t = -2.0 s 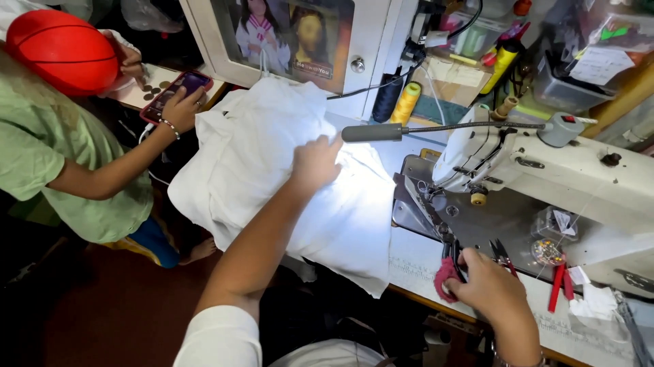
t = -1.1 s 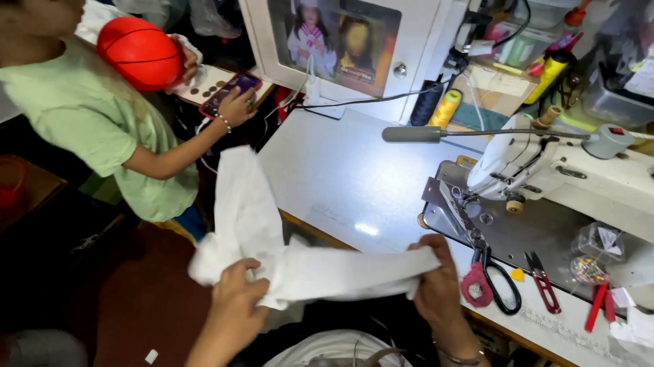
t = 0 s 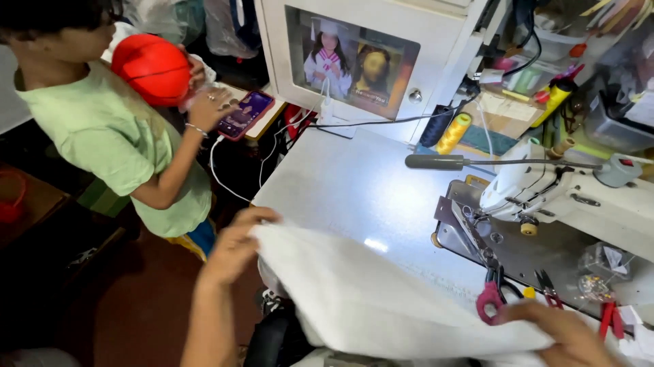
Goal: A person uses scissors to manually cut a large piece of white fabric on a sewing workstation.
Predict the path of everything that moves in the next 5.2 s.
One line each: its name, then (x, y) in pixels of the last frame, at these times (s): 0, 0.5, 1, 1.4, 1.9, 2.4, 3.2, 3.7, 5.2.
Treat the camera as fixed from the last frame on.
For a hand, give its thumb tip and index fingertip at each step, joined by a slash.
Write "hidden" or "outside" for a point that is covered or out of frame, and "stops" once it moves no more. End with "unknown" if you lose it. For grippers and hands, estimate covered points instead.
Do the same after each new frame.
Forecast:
large white fabric: (378, 301) (333, 222) (344, 219) (349, 215) (350, 209) (344, 216) (324, 248) (320, 257) (340, 241)
left hand: (267, 243)/(279, 235) (251, 138)/(245, 137) (330, 165)/(322, 148) (335, 155)/(327, 137) (373, 271)/(377, 261) (390, 301)/(387, 282) (289, 312)/(312, 287) (267, 355)/(296, 324) (310, 190)/(305, 172)
right hand: (541, 359)/(514, 328) (441, 202)/(441, 199) (409, 233)/(413, 209) (395, 264)/(406, 237) (410, 215)/(413, 200) (408, 212)/(412, 196) (411, 213)/(416, 196) (407, 216)/(412, 198) (494, 364)/(480, 365)

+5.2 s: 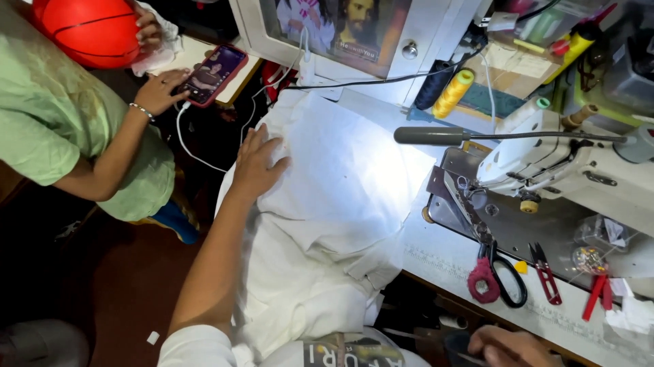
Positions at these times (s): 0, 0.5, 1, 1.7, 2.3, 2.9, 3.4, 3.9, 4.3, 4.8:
large white fabric: (322, 214) (324, 211) (336, 205) (334, 201) (335, 201) (330, 198) (329, 203) (332, 203) stops
left hand: (287, 159)/(281, 138) (305, 156)/(294, 110) (357, 145)/(349, 114) (338, 114)/(340, 104) (348, 88)/(289, 50) (340, 83)/(276, 48) (337, 108)/(288, 56) (342, 108)/(291, 54) (323, 153)/(301, 125) (334, 212)/(328, 194)
right hand: (475, 336)/(462, 334) (373, 226)/(385, 197) (398, 237)/(414, 211) (347, 120)/(344, 103) (344, 122)/(342, 106) (343, 116)/(342, 101) (344, 119)/(344, 102) (354, 166)/(359, 142) (391, 242)/(393, 209) (480, 253)/(486, 241)

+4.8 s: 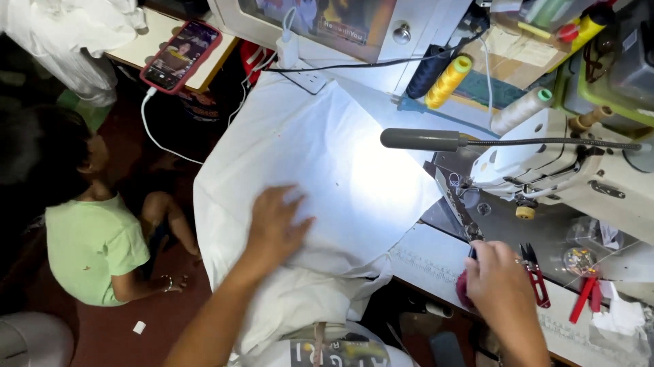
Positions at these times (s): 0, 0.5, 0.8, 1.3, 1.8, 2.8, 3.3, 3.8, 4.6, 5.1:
large white fabric: (312, 204) (312, 193) (313, 192) (312, 191) (321, 192) (332, 187) (337, 184) (335, 198) stops
yellow tailor's chalk: (510, 268) (510, 268) (510, 268) (510, 268) (510, 268) (512, 267) (637, 336) (570, 334) (439, 329) (453, 325)
left hand: (311, 217)/(304, 198) (376, 267)/(379, 264) (376, 273)/(383, 264) (370, 264)/(371, 258) (381, 284)/(385, 277) unknown
right hand: (465, 261)/(472, 246) (475, 274)/(487, 258) (470, 284)/(479, 261) (479, 286)/(493, 276) (474, 287)/(487, 287) (515, 276)/(516, 266) (649, 341)/(648, 332) (618, 324)/(622, 313) (444, 320)/(436, 333) (454, 317)/(447, 323)

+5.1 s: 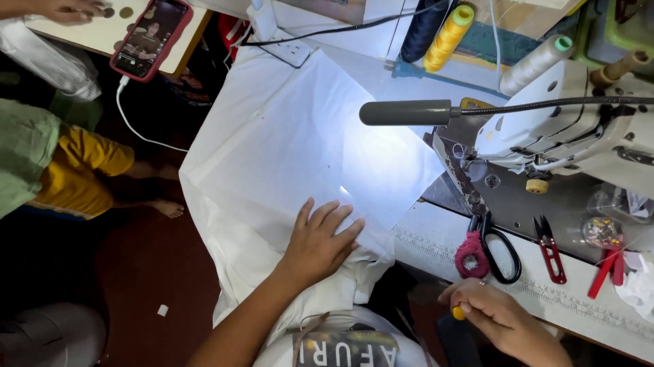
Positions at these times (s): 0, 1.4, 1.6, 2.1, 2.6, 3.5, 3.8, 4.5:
yellow tailor's chalk: (459, 313) (392, 290) (391, 291) (385, 291) (383, 292) (377, 292) (378, 290) (413, 275)
gray gooseneck lamp: (405, 112) (405, 112) (410, 123) (443, 171) (435, 170) stops
left hand: (356, 240)/(359, 221) (414, 160)/(408, 89) (427, 141)/(423, 100) (452, 213)/(459, 134) (339, 234)/(345, 227) (345, 231)/(350, 220) stops
right hand: (460, 304)/(452, 310) (401, 287)/(394, 292) (397, 286)/(393, 292) (390, 285)/(393, 295) (389, 288)/(387, 293) (386, 287)/(381, 292) (386, 285)/(382, 291) (419, 273)/(409, 276)

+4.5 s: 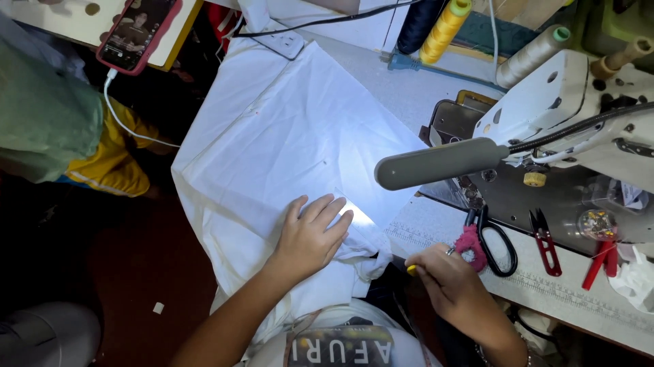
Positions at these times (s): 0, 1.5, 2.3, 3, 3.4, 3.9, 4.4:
yellow tailor's chalk: (412, 269) hidden hidden hidden (379, 211) (355, 198) hidden
left hand: (342, 228)/(348, 216) (340, 234)/(341, 213) (346, 249)/(353, 224) (344, 251)/(357, 225) (341, 256)/(360, 226) (341, 259)/(359, 228) (341, 263)/(355, 231)
right hand: (418, 267)/(408, 270) (384, 262)/(381, 247) (387, 261)/(381, 247) (386, 266)/(382, 249) (378, 217)/(379, 209) (358, 203)/(360, 200) (361, 207)/(358, 210)

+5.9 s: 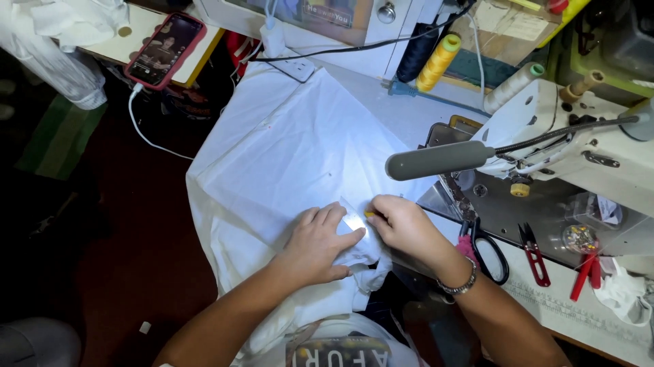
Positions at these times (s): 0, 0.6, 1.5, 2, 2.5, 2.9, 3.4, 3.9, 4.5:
yellow tailor's chalk: (369, 214) (354, 201) (383, 243) (383, 235) (383, 226) (385, 213) (386, 214) (363, 199) (336, 182)
clear plastic ruler: (386, 255) (386, 250) (380, 241) stops
left hand: (348, 270)/(361, 233) (349, 270)/(362, 231) (340, 253)/(346, 213) (340, 252)/(345, 211) (339, 253)/(343, 212) (336, 251)/(344, 211) (337, 249)/(344, 212) (333, 250)/(343, 213) (328, 251)/(342, 214)
right hand: (371, 217)/(374, 217) (358, 204)/(361, 203) (390, 242)/(374, 228) (389, 236)/(374, 226) (385, 230)/(376, 221) (388, 217)/(380, 210) (387, 218)/(381, 211) (365, 203)/(360, 195) (338, 185)/(337, 180)

